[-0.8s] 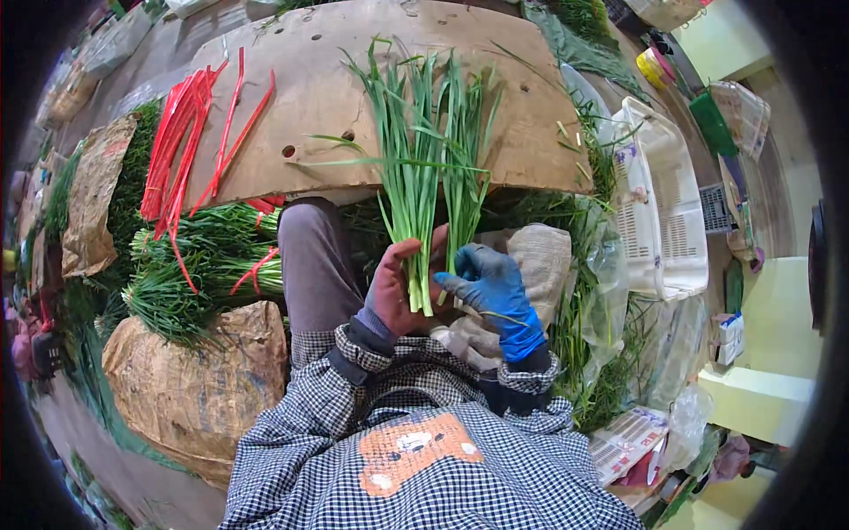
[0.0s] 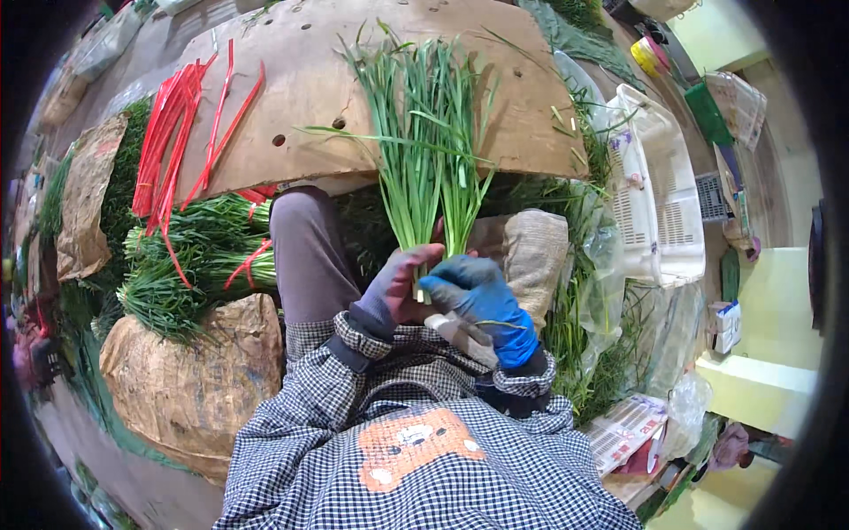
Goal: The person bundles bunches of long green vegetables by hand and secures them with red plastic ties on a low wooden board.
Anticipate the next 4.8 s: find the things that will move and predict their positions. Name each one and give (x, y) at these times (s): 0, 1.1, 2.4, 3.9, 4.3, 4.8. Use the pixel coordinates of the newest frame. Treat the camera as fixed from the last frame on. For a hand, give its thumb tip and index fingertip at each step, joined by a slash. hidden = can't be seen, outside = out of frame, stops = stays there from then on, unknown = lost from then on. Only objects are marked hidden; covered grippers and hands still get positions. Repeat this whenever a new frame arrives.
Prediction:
bunch of long green vegetables: (424, 159) (427, 164) (411, 149) (228, 36) (394, 11) (392, 78)
red plastic tie: (224, 139) (224, 139) (224, 139) (229, 172) (306, 150) (336, 133)
left hand: (425, 241)/(451, 239) (449, 247)/(468, 250) (416, 257)/(420, 267) (190, 126)/(194, 78) (287, 86)/(302, 29) (301, 126)/(313, 85)
right hand: (429, 290)/(433, 284) (455, 267)/(454, 274) (602, 192)/(599, 201) (258, 145)/(261, 137) (311, 131)/(311, 140) (341, 153)/(345, 154)

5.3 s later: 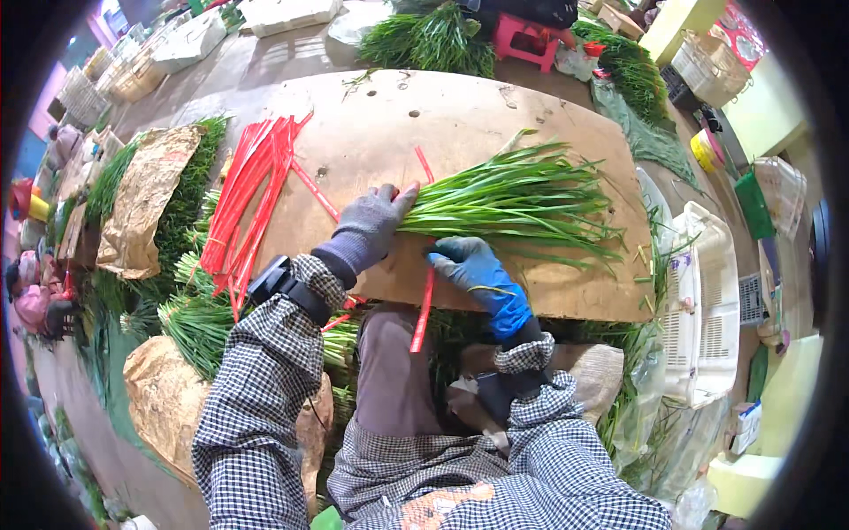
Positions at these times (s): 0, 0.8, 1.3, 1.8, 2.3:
bunch of long green vegetables: (497, 201) (474, 208) stops
red plastic tie: (432, 262) (450, 262) stops
red plastic tie: (318, 195) (330, 179) (357, 167) (327, 175) (294, 205)
left hand: (388, 227)/(413, 185) (355, 211)/(342, 194) (343, 215)/(329, 191) (353, 248)/(347, 211) (354, 236)/(346, 205)
right hand: (430, 258)/(429, 251) (468, 270)/(465, 265) (473, 267)/(469, 263) (449, 254)/(454, 230) (453, 253)/(456, 229)

